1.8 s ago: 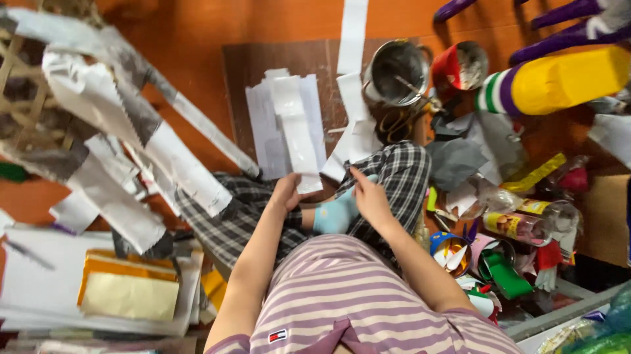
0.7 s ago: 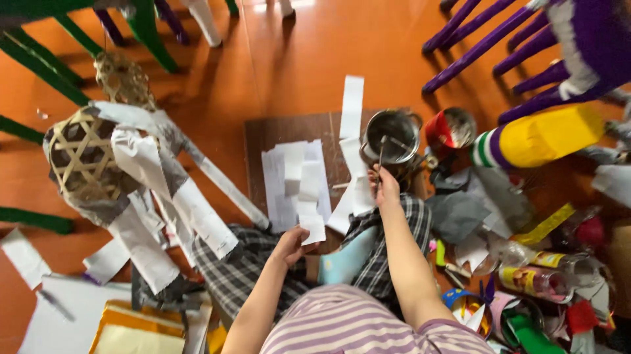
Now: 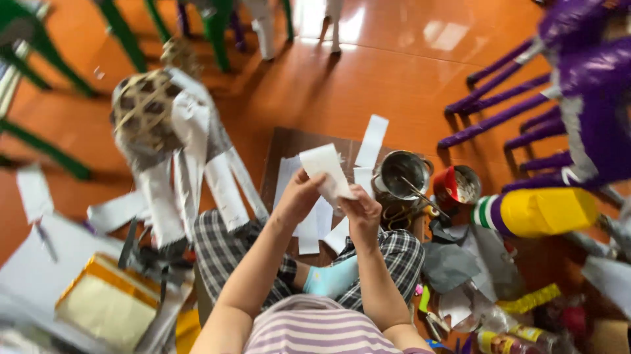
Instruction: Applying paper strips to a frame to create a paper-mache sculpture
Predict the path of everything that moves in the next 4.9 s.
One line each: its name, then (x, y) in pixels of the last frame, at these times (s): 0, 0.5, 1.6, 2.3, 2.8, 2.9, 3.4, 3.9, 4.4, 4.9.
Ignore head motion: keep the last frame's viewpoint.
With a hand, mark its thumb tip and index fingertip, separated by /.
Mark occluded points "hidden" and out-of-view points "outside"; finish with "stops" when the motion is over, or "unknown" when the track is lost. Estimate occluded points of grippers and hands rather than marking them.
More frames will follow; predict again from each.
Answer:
white paper strip: (325, 172) (214, 242) (183, 142) (189, 142) (162, 143) (152, 145) (146, 141) (158, 149) (160, 149) (156, 155)
left hand: (327, 174)/(325, 162) (124, 247)/(123, 255) (111, 164)/(113, 167) (160, 140)/(162, 139) (163, 155)/(156, 145) (156, 145)/(141, 144) (113, 132)/(119, 133) (110, 122)/(108, 120) (125, 113)/(139, 132) (206, 225)/(213, 225)
right hand: (333, 201)/(340, 198) (286, 238)/(287, 238) (190, 115)/(190, 117) (191, 124)/(194, 126) (140, 121)/(146, 124) (126, 123)/(124, 127) (155, 154)/(138, 113) (162, 148)/(147, 110) (158, 148)/(152, 110) (295, 203)/(296, 193)

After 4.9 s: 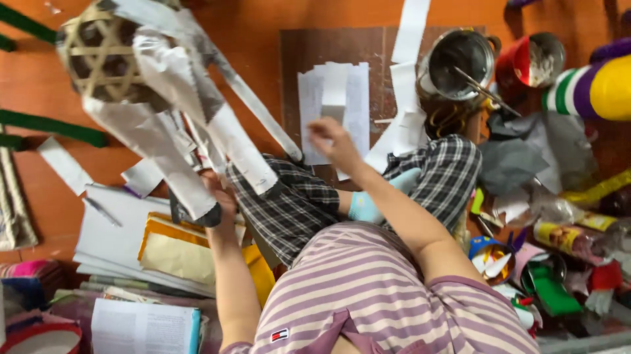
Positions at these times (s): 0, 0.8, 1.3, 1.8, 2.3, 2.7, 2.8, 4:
white paper strip: (334, 98) (331, 112) (345, 122) (338, 117) (328, 115) (339, 116) (341, 115) (337, 107)
thin glue brush: (476, 87) (476, 87) (476, 87) (471, 71) (474, 70) (431, 79) (429, 86) (347, 153)
left hand: (222, 177)/(229, 175) (335, 145)/(332, 155) (345, 152)/(331, 147) (334, 141)/(323, 141) (340, 148)/(331, 139) (339, 145)/(325, 137) (338, 141)/(325, 136) (338, 148)/(332, 148)
right hand: (311, 142)/(310, 128) (338, 159)/(343, 158) (380, 128)/(379, 121) (467, 88)/(468, 80) (480, 85)/(482, 88) (428, 104)/(430, 99) (429, 102)/(421, 101) (369, 176)/(362, 163)

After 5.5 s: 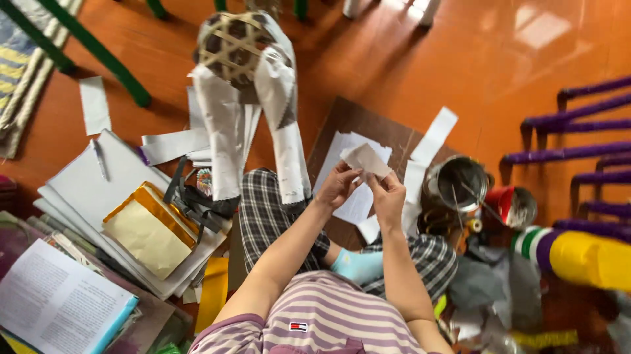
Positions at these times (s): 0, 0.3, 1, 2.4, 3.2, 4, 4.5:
white paper strip: (366, 160) (314, 134) (280, 126) (290, 110) (302, 95) (298, 107) (282, 101)
left hand: (362, 170)/(353, 160) (295, 144)/(284, 133) (285, 129)/(300, 167) (323, 127)/(322, 117) (320, 133)/(321, 115) (328, 188)/(285, 152) (267, 196)/(276, 191)
right hand: (368, 176)/(370, 169) (327, 141)/(327, 149) (302, 127)/(305, 135) (330, 134)/(322, 118) (312, 99)/(312, 96) (288, 114)/(335, 65) (310, 157)/(336, 125)

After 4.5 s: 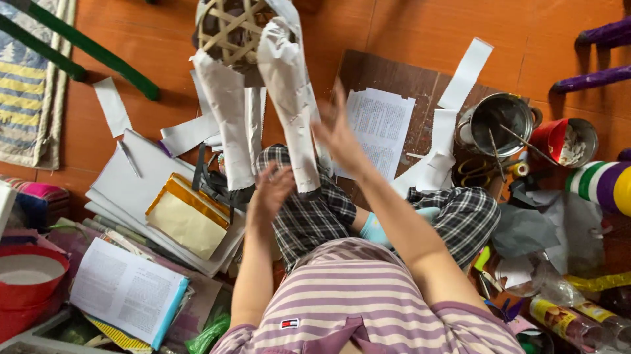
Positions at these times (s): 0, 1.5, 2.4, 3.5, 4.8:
white paper strip: (465, 74) (487, 59) (464, 63) (375, 156) (364, 139)
thin glue brush: (496, 153) (496, 153) (496, 153) (492, 147) (374, 142)
left hand: (277, 171)/(287, 163) (331, 165)/(330, 164) (338, 163)/(335, 168) (367, 183)/(363, 168) (360, 161)/(356, 161)
right hand: (309, 124)/(335, 82) (441, 98)/(448, 94) (434, 103)/(434, 103) (480, 157)/(497, 154) (387, 174)/(384, 153)

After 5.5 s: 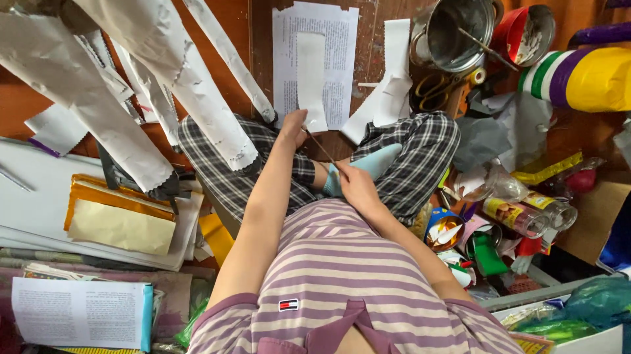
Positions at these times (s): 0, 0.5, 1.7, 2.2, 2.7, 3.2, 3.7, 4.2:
white paper strip: (312, 82) (308, 86) (318, 84) (356, 117) (191, 107) (100, 26) (110, 21) (113, 26)
thin glue brush: (321, 147) (322, 85) (418, 60) (474, 48) stops
left hand: (305, 110)/(300, 113) (309, 114)/(304, 115) (314, 125)/(319, 117) (349, 133)/(358, 134) (96, 183)/(119, 175) outside/(10, 84) (27, 66)/(29, 53) outside/(40, 21)
right hand: (342, 174)/(335, 162) (343, 125)/(335, 102) (440, 74)/(427, 67) (343, 123)/(342, 93) (273, 59)/(274, 57) outside outside/(202, 0) outside

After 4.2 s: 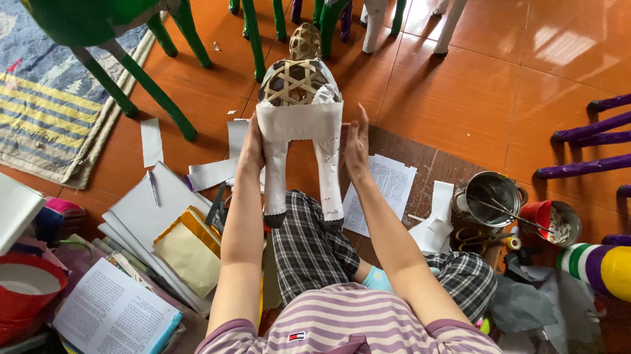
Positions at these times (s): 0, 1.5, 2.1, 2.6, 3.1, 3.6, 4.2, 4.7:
white paper strip: (300, 121) (279, 126) stops
thin glue brush: (490, 206) (490, 206) (490, 206) (490, 206) (490, 206) (490, 206) (501, 217) (496, 218)
short white paper piece: (439, 228) (439, 228) (378, 238) (444, 235) stops
white paper strip: (409, 248) (409, 248) (409, 248) (409, 248) (407, 251) (395, 223) (384, 210) (384, 207)
left hand: (251, 109)/(268, 113) (370, 234)/(372, 232) (387, 244)/(380, 240) (401, 245)/(398, 244) (397, 258)/(391, 255) (372, 231)/(367, 230) (376, 232)/(370, 226) (380, 232)/(372, 227)
right hand: (353, 121)/(356, 105) (432, 258)/(433, 259) (382, 259)/(384, 256) (455, 246)/(461, 237) (424, 249)/(421, 238) (430, 245)/(431, 239) (523, 228)/(523, 228) (508, 240)/(505, 227)

